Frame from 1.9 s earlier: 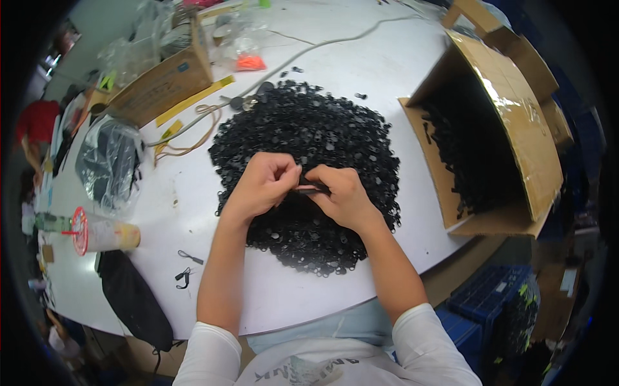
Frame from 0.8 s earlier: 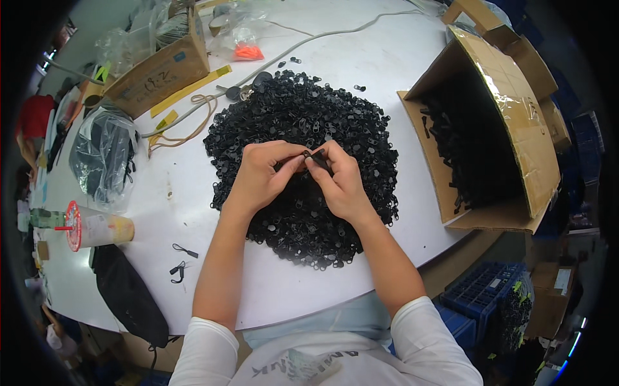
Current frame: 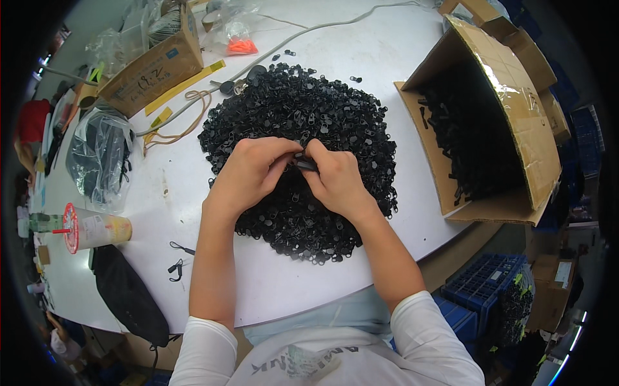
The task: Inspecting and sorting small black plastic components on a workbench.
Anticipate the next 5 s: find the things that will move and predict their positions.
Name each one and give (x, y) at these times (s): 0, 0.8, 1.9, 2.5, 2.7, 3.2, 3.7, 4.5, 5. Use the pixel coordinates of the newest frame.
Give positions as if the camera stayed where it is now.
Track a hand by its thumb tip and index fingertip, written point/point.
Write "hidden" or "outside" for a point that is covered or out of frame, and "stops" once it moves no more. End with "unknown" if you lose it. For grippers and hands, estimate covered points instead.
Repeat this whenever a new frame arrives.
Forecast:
black zipper pull with cord: (304, 164) (325, 161) (316, 171) (404, 133) hidden hidden hidden hidden hidden
black zipper pull with cord: hidden hidden hidden hidden hidden hidden hidden (296, 155) (309, 154)
left hand: (288, 159)/(297, 147) (321, 167)/(319, 157) (284, 160)/(269, 159) (292, 174)/(277, 160) (295, 177)/(278, 166) (285, 162)/(279, 160) (280, 148)/(282, 144) (288, 149)/(280, 154) (301, 142)/(299, 156)
right hand: (303, 167)/(311, 158) (315, 164)/(322, 157) (307, 174)/(320, 170) (416, 118)/(382, 114) (359, 117)/(332, 129) (333, 133)/(321, 123) (313, 153)/(317, 151) (298, 161)/(303, 159) (303, 156)/(315, 157)

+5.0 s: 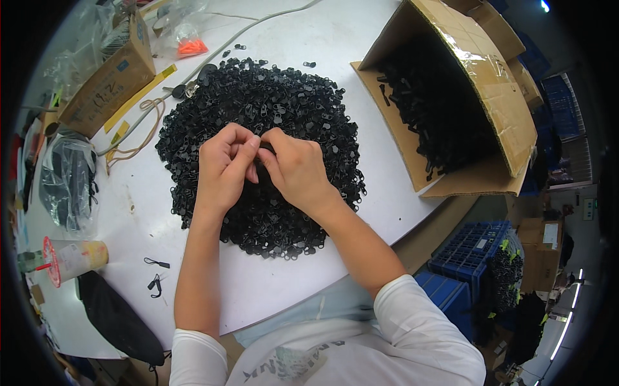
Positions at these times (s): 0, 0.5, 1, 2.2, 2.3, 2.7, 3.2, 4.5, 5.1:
black zipper pull with cord: (264, 147) (250, 159) (242, 146) (271, 161) (271, 156) (263, 154) (265, 152) (253, 168) (280, 147)
left hand: (254, 136)/(254, 151) (231, 132)/(233, 150) (227, 126)/(234, 143) (252, 139)/(255, 136) (250, 141)/(253, 135) (248, 156)/(254, 145) (252, 144)/(254, 135) (228, 153)/(219, 156) (258, 174)/(246, 165)
right hand: (258, 150)/(270, 149) (249, 166)/(263, 164) (248, 167)/(255, 145) (257, 159)/(265, 157) (257, 156)/(265, 155) (258, 158)/(266, 155) (262, 157)/(272, 155) (256, 175)/(268, 171) (262, 158)/(280, 148)

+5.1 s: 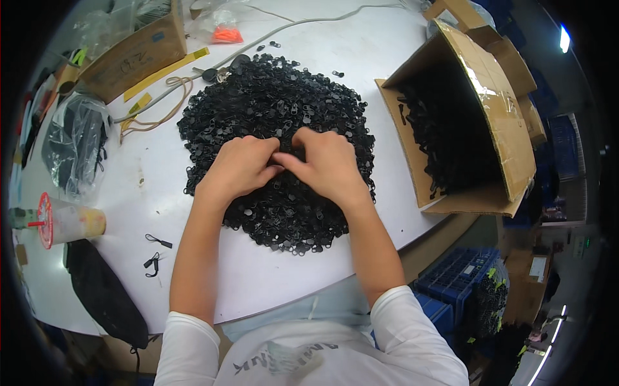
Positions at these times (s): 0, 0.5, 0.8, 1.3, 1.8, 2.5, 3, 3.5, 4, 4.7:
black zipper pull with cord: (309, 145) (335, 132) hidden hidden hidden hidden hidden hidden hidden hidden
black zipper pull with cord: hidden hidden hidden hidden (303, 164) (279, 141) (289, 147) (299, 154) (305, 159) (286, 150)
left hand: (276, 169)/(266, 158) (284, 166)/(270, 159) (275, 155)/(264, 146) (261, 140)/(257, 131) (251, 132)/(250, 130) (265, 135)/(259, 143) (279, 145)/(272, 145) (289, 138)/(282, 158) (295, 136)/(299, 141) (273, 149)/(281, 139)
right hand: (284, 154)/(302, 147) (328, 118)/(320, 128) (305, 125)/(294, 136) (319, 184)/(318, 167) (310, 172)/(310, 161) (283, 148)/(286, 149) (291, 155)/(291, 157) (289, 150)/(293, 143) (290, 154)/(300, 155) (281, 155)/(292, 155)

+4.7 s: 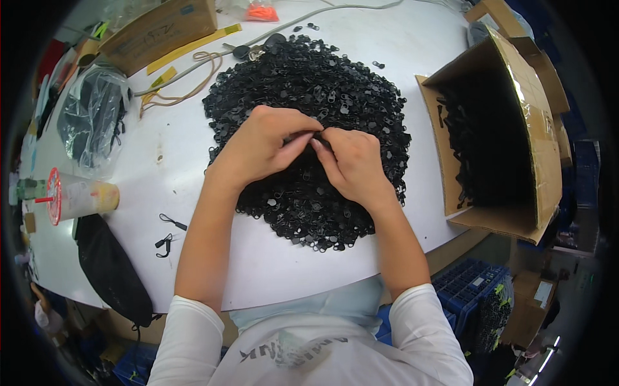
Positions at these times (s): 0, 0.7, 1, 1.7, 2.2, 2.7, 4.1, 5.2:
black zipper pull with cord: (321, 140) (317, 142) (317, 139) (325, 139) (320, 140) (311, 151) hidden (379, 203)
left hand: (308, 137)/(317, 128) (300, 141)/(311, 131) (303, 138)/(314, 128) (311, 125)/(312, 121) (318, 124)/(314, 119) (301, 135)/(281, 138) outside (307, 245)/(291, 226)
right hand: (315, 144)/(327, 146) (311, 145)/(319, 145) (313, 145)/(321, 144) (316, 141)/(328, 142) (318, 151)/(319, 154) (310, 156)/(320, 158) (185, 239)/(184, 233) (393, 178)/(383, 178)

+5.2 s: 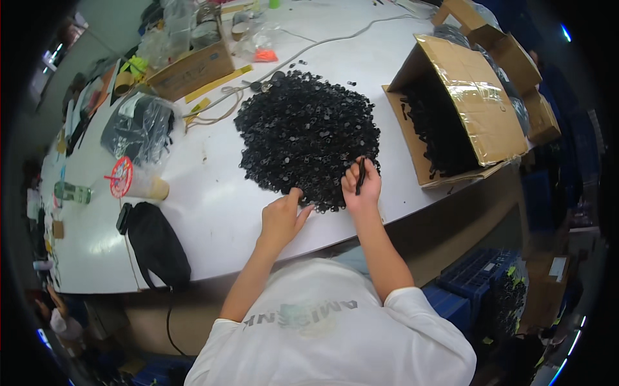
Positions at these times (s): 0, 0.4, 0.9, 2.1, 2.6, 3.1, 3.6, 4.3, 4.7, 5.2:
black zipper pull with cord: hidden hidden hidden hidden (326, 197) (320, 203) (316, 238) (327, 228) (322, 230) (324, 216)
left hand: (312, 208)/(300, 196) (305, 188)/(297, 188) (307, 188)/(300, 182) (305, 195)/(300, 189) (305, 191)/(304, 191) (311, 208)/(314, 205) (306, 237)/(311, 235) (333, 224)/(333, 239) (312, 209)/(306, 217) (315, 205)/(319, 200)
right hand: (368, 158)/(360, 158) (368, 169)/(358, 164) (365, 174)/(359, 174) (340, 182)/(334, 192) (321, 195)/(326, 194) (324, 207)/(320, 205) (319, 240)/(314, 240) (330, 232)/(338, 228) (320, 237)/(331, 233) (316, 219)/(318, 217)

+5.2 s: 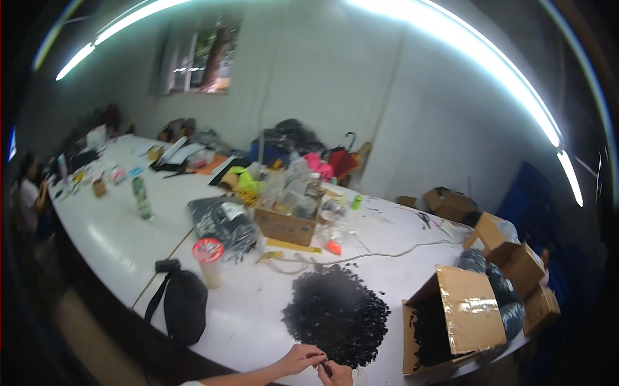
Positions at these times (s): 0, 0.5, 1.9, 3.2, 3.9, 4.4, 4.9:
black zipper pull with cord: (325, 367) (324, 372) (303, 375) hidden hidden hidden hidden
left hand: (322, 358)/(325, 356) (321, 373)/(327, 369) (296, 365)/(281, 370) (293, 354)/(289, 346) (294, 349)/(293, 345) (301, 365)/(299, 366) (301, 367)/(299, 373)
right hand: (319, 365)/(320, 365) (322, 371)/(324, 368) (308, 381)/(313, 381) (348, 371)/(343, 376) (334, 371)/(333, 370) (309, 375)/(311, 376) (302, 374)/(308, 376)

